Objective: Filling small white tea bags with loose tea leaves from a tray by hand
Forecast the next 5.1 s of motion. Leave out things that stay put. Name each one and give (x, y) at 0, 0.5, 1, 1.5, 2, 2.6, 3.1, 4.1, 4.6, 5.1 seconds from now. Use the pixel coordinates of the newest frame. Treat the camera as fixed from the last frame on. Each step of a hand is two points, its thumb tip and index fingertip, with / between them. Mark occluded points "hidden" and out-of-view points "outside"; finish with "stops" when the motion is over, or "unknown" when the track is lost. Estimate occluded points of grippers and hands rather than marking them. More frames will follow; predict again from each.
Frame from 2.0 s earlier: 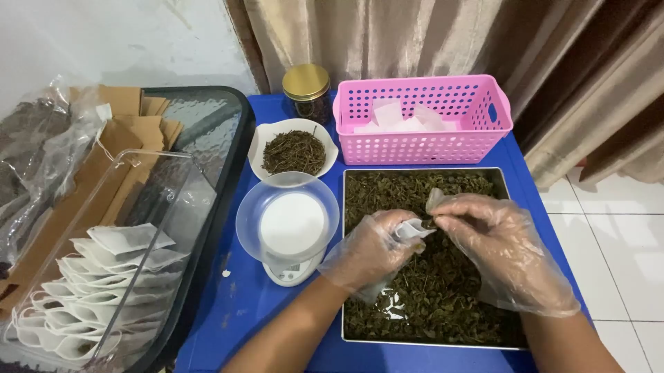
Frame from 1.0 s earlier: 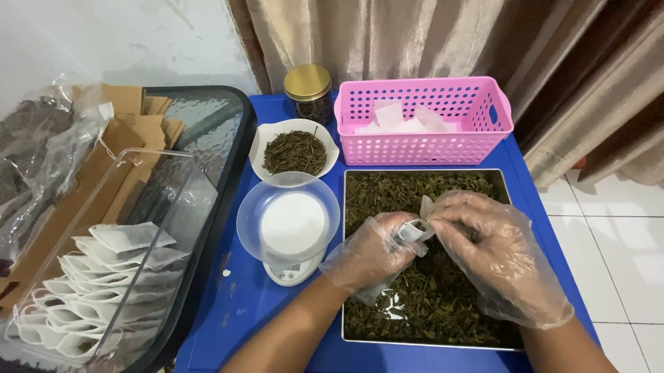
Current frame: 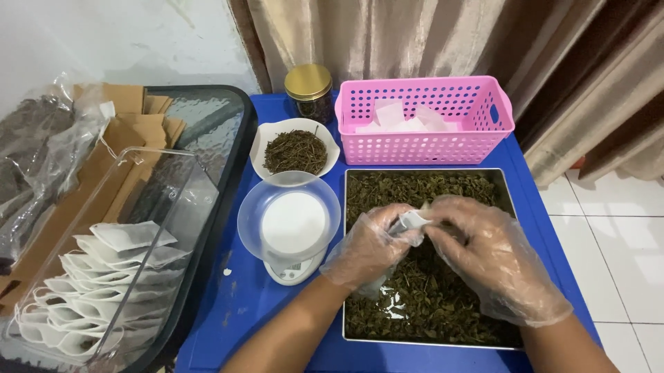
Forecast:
small white tea bag: (410, 221) (404, 212) (406, 213) (413, 227) (416, 232) (412, 232) (416, 226) (270, 211) stops
left hand: (416, 231)/(424, 225) (409, 218)/(408, 207) (410, 219)/(411, 212) (413, 239)/(425, 222) (421, 246)/(429, 223) (419, 247)/(428, 221) (426, 247)/(424, 240) (389, 254)/(385, 243) (348, 263)/(346, 246) (388, 256)/(383, 226)
right hand: (426, 231)/(416, 218) (437, 289)/(423, 266) (447, 272)/(420, 279) (450, 220)/(437, 213) (435, 227)/(427, 222) (424, 235)/(418, 236) (432, 226)/(427, 226) (320, 189)/(306, 176) (379, 215)/(389, 214) (374, 210)/(403, 238)

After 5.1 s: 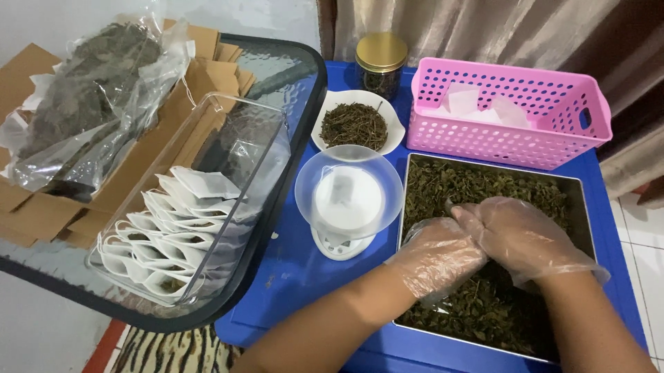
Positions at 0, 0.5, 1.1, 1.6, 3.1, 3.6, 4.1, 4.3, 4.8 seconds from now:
small white tea bag: (341, 189) (341, 189) (341, 189) (341, 189) (315, 152) (161, 181) (178, 194) (153, 202) hidden
left hand: (448, 256)/(446, 223) (456, 250)/(464, 216) (470, 254)/(470, 235) (461, 244)/(463, 256) (470, 276)/(476, 257) (155, 349)/(83, 293) (184, 284)/(82, 242) (187, 282)/(88, 242) (187, 280)/(85, 255)
right hand: (452, 207)/(475, 241) (457, 208)/(485, 246) (476, 223)/(455, 217) (461, 213)/(447, 199) (333, 135)/(320, 128) (186, 146)/(152, 139) (205, 176)/(213, 202) (188, 195)/(210, 223) (98, 209)/(188, 241)

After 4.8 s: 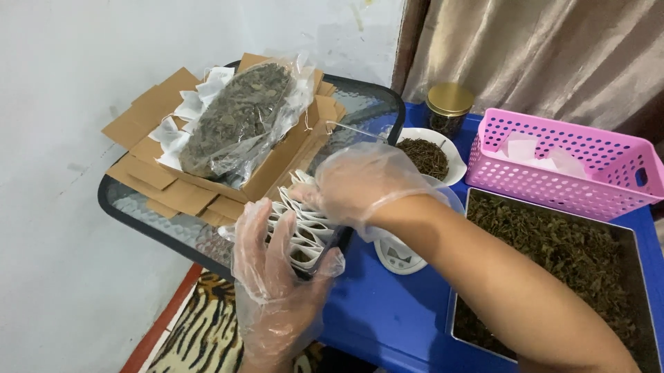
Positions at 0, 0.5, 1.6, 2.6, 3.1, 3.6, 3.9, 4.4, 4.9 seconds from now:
left hand: (334, 248)/(290, 215) (332, 252)/(286, 217) (334, 253)/(279, 216) (332, 276)/(284, 243) (551, 333)/(546, 327) (529, 302)/(548, 293) (562, 306)/(554, 297) (574, 307)/(538, 296) (576, 296)/(559, 291)
right hand: (286, 189)/(350, 218) (286, 166)/(345, 193) (268, 177)/(327, 195) (460, 187)/(462, 208) (561, 326)/(567, 290) (605, 297)/(590, 278) (593, 309)/(574, 267) (629, 149)/(632, 170) (634, 152)/(629, 162)

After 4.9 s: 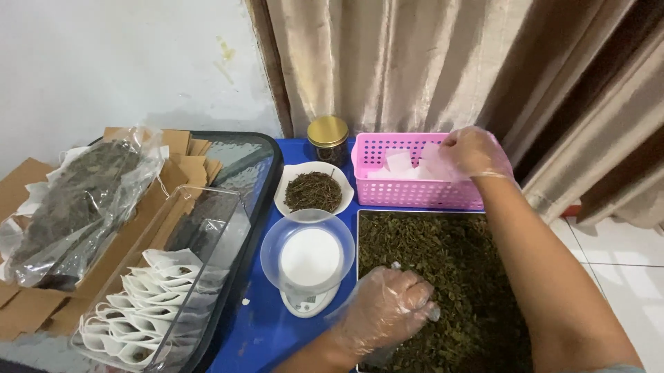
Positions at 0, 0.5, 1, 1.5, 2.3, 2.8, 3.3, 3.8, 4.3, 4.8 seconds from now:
small white tea bag: (436, 161) (414, 260) (406, 255) (407, 259) (406, 264) (408, 266) (410, 268) (405, 264) (404, 269) (405, 272)
left hand: (434, 300)/(423, 299) (419, 286)/(393, 228) (412, 273)/(403, 251) (415, 271)/(402, 256) (411, 271)/(414, 272) (414, 271)/(416, 275) (414, 270)/(418, 276) (408, 272)/(411, 268) stops
right hand: (455, 154)/(452, 165) (432, 256)/(424, 255) (413, 282)/(414, 273) (420, 274)/(412, 274) (413, 281)/(406, 280) (421, 276)/(411, 275) (431, 263)/(426, 261) (424, 271)/(409, 273) (409, 284)/(409, 252) (417, 287)/(413, 277)

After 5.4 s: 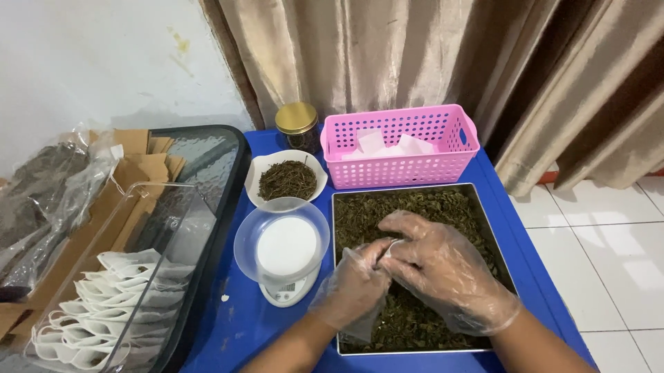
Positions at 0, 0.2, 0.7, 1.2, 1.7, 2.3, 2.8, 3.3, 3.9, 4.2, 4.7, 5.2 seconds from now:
small white tea bag: (385, 255) (384, 257) (383, 257) (369, 244) (366, 243) (377, 249) (377, 250) (377, 249) (376, 249) (376, 248) (382, 252) (388, 262)
left hand: (385, 267)/(402, 246) (388, 271)/(400, 251) (392, 270)/(395, 260) (382, 250)/(381, 248) (381, 249)/(379, 245) (390, 255)/(382, 241) (391, 256)/(387, 247) (391, 256)/(383, 244) (396, 262)/(387, 253) (397, 261)/(386, 249) (399, 268)/(392, 256) (401, 269)/(396, 264)
right hand: (385, 260)/(388, 260) (384, 271)/(381, 271) (405, 257)/(388, 253) (408, 249)/(397, 241) (430, 261)/(409, 260) (430, 273)/(428, 248) (514, 250)/(482, 247) (464, 260)/(450, 221) (428, 258)/(397, 235) (439, 249)/(425, 240) (415, 258)/(406, 253) (409, 259)/(401, 252)

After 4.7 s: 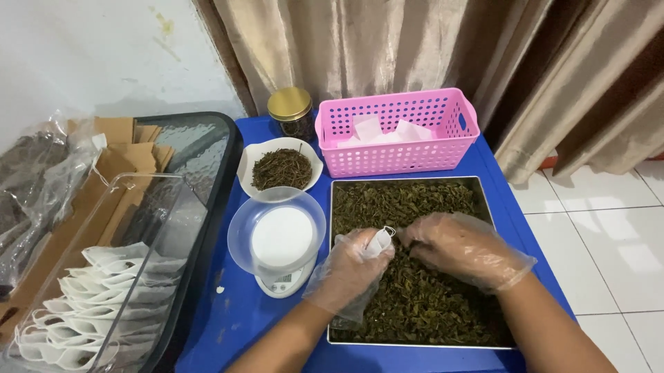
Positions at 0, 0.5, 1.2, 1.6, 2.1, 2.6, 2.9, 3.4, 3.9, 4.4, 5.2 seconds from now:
small white tea bag: (379, 242) (384, 253) (384, 256) (382, 247) (380, 248) (393, 230) (388, 239) (383, 241) (387, 235) (386, 240) (387, 255)
left hand: (395, 258)/(388, 247) (397, 260)/(393, 255) (400, 261)/(398, 256) (397, 258)/(393, 243) (397, 256)/(393, 233) (384, 236)/(387, 219) (379, 235)/(386, 227) (374, 233)/(382, 227) (385, 236)/(380, 230) (384, 236)/(378, 234) (397, 270)/(398, 249)
right hand: (412, 249)/(402, 244) (406, 251)/(398, 244) (401, 252)/(396, 250) (404, 243)/(395, 243) (399, 243)/(393, 240) (419, 221)/(398, 214) (400, 237)/(394, 230) (396, 247)/(390, 231) (408, 238)/(395, 237) (402, 242)/(391, 239) (404, 252)/(390, 257)

